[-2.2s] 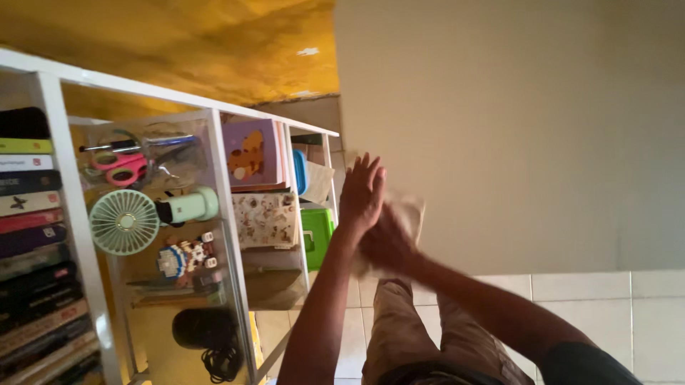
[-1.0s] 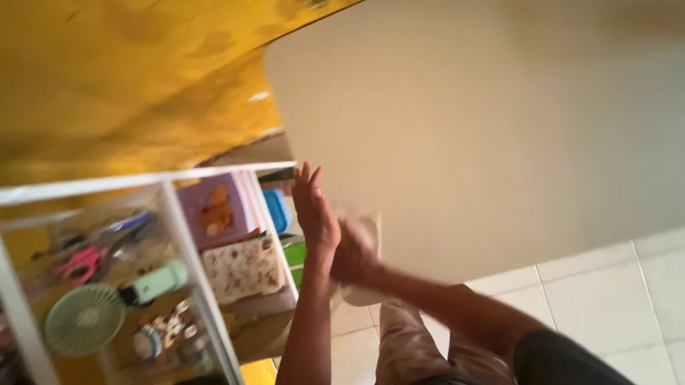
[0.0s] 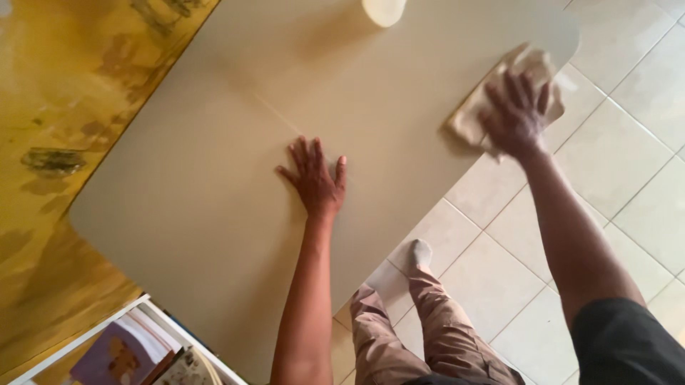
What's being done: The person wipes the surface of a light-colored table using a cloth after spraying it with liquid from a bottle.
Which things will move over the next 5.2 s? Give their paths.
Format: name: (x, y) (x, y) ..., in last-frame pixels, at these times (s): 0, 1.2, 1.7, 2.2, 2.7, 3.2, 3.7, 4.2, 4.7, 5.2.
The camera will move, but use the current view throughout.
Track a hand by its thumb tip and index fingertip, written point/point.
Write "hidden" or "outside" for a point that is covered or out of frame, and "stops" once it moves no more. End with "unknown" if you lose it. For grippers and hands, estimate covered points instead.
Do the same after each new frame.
beige folded cloth: (507, 102) (543, 39) (494, 65) (540, 47) outside outside outside outside (435, 102) (568, 4)
left hand: (342, 160)/(316, 140) (345, 157)/(313, 137) (350, 152)/(319, 129) (349, 141)/(312, 125) (314, 57)/(272, 68) (318, 46)/(275, 57) (321, 51)/(279, 61) (321, 53)/(278, 62) (323, 56)/(281, 63) (311, 96)/(283, 92)
right hand: (480, 116)/(487, 88) (516, 60)/(517, 29) (465, 80)/(479, 45) (509, 54)/(534, 17) outside outside outside outside (415, 111)/(419, 75) (552, 12)/outside

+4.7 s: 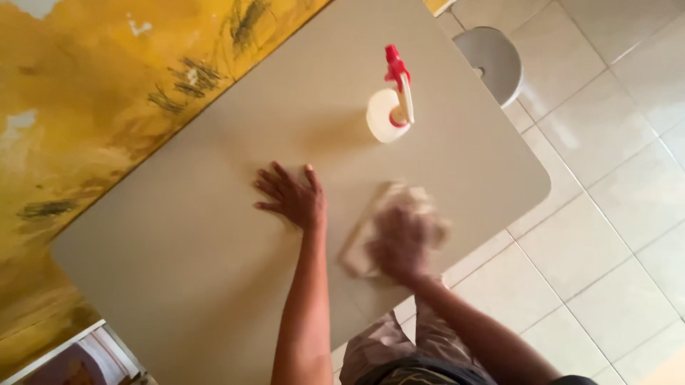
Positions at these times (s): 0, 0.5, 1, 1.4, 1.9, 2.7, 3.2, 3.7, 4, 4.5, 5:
beige folded cloth: (394, 233) (516, 189) (374, 290) (471, 217) (331, 325) (296, 307) (316, 214) (316, 259) (258, 150) (246, 283) (215, 110)
left hand: (309, 166)/(271, 163) (289, 202)/(266, 187) (272, 292)/(245, 284) (270, 295)/(242, 289) (263, 307)/(247, 294) (241, 348)/(224, 319) (246, 346)/(225, 320) (250, 326)/(229, 304) (255, 316)/(231, 297) (237, 325)/(210, 311) (195, 263)/(164, 263)
right hand: (376, 234)/(387, 205) (503, 191)/(525, 163) (359, 309)/(351, 283) (450, 221)/(470, 189) (330, 361)/(307, 335) (277, 337)/(265, 309) (294, 240)/(299, 208) (299, 283)/(290, 250) (236, 170)/(235, 132) (246, 318)/(214, 296) (198, 142)/(192, 102)

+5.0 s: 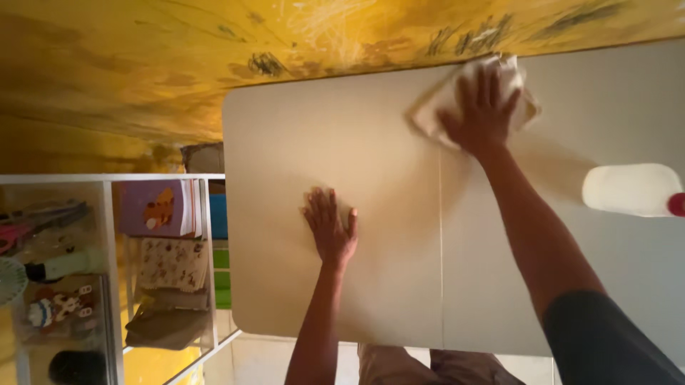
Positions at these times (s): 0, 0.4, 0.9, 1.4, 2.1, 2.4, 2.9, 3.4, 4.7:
beige folded cloth: (477, 105) (449, 258) (490, 107) (492, 224) (491, 272) (482, 142) (417, 269) (366, 99) (329, 275)
left hand: (354, 210)/(329, 190) (350, 209)/(326, 190) (351, 208)/(326, 188) (350, 207)/(326, 187) (348, 214)/(324, 194) (351, 213)/(327, 193) (344, 216)/(324, 196) (319, 210)/(306, 184) (276, 211)/(268, 188)
right hand: (439, 119)/(460, 82) (413, 278)/(418, 239) (453, 113)/(480, 78) (457, 237)/(477, 201) (455, 283)/(480, 244) (450, 155)/(477, 122) (381, 294)/(390, 256) (336, 113)/(356, 74) (305, 292)/(305, 258)

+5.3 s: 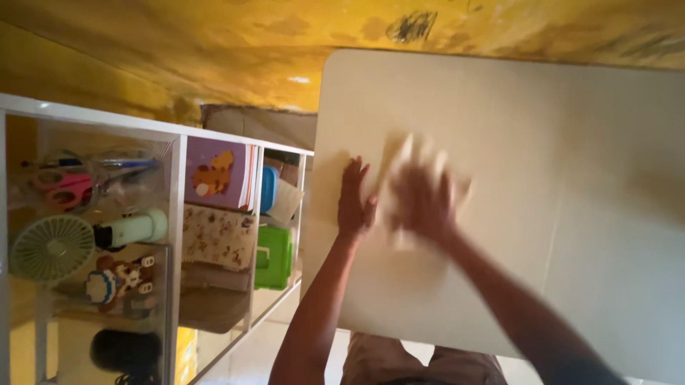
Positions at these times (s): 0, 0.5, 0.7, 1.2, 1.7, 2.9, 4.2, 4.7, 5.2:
beige folded cloth: (422, 192) (428, 115) (420, 116) (418, 223) (395, 273) (377, 188) (416, 182) (414, 133) (354, 262)
left hand: (376, 194)/(366, 162) (376, 192)/(368, 159) (370, 191)/(365, 155) (435, 245)/(417, 212) (428, 278)/(405, 233) (401, 205)/(391, 167) (448, 189)/(430, 152) (441, 147)/(426, 108) (382, 261)/(358, 228)
right hand: (391, 216)/(397, 179) (394, 146)/(398, 102) (382, 143)/(391, 101) (470, 196)/(474, 180) (518, 188)/(551, 156) (523, 193)/(559, 159) (524, 185)/(559, 151) stops

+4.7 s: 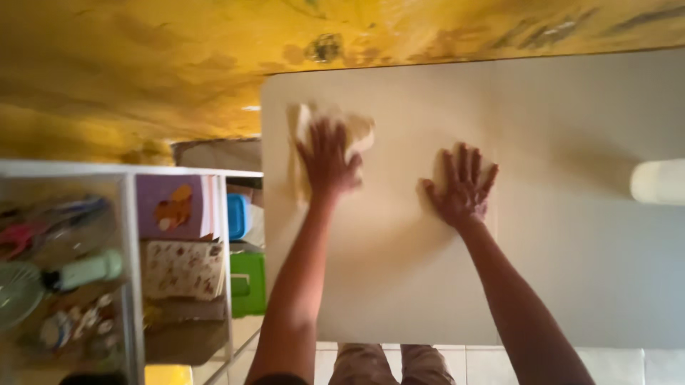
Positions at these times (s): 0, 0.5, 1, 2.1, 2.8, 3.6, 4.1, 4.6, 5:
beige folded cloth: (332, 148) (296, 270) (287, 112) (311, 250) (354, 241) (336, 220) (383, 274) (338, 295) (375, 210)
left hand: (357, 157)/(338, 125) (322, 265)/(296, 238) (317, 109)/(295, 80) (338, 249)/(316, 221) (378, 251)/(363, 220) (366, 220)/(345, 193) (419, 285)/(394, 249) (369, 295)/(341, 267) (405, 213)/(382, 179)
right hand: (425, 182)/(447, 150) (424, 181)/(447, 150) (420, 184)/(443, 152) (414, 228)/(426, 200) (424, 262)/(428, 238) (425, 275)/(438, 242) (424, 277)/(435, 240) stops

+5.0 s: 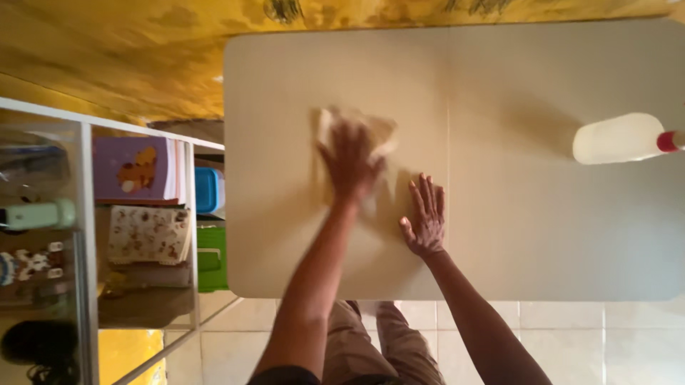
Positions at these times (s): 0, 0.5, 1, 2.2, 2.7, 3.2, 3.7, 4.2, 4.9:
beige folded cloth: (354, 153) (380, 234) (417, 240) (393, 240) (550, 278) (460, 295) (424, 280) (589, 273) (650, 287)
left hand: (385, 155)/(361, 122) (398, 227)/(376, 200) (325, 181)/(298, 155) (318, 185)/(293, 157) (320, 183)/(293, 156) (324, 181)/(300, 153) (407, 196)/(385, 167) stops
right hand: (400, 216)/(413, 181) (415, 218)/(418, 185) (365, 244)/(386, 208) (370, 243)/(395, 211) (516, 257)/(556, 245) (452, 295)/(483, 267) (418, 284)/(445, 253) (544, 254)/(592, 241) (623, 261)/(672, 261)

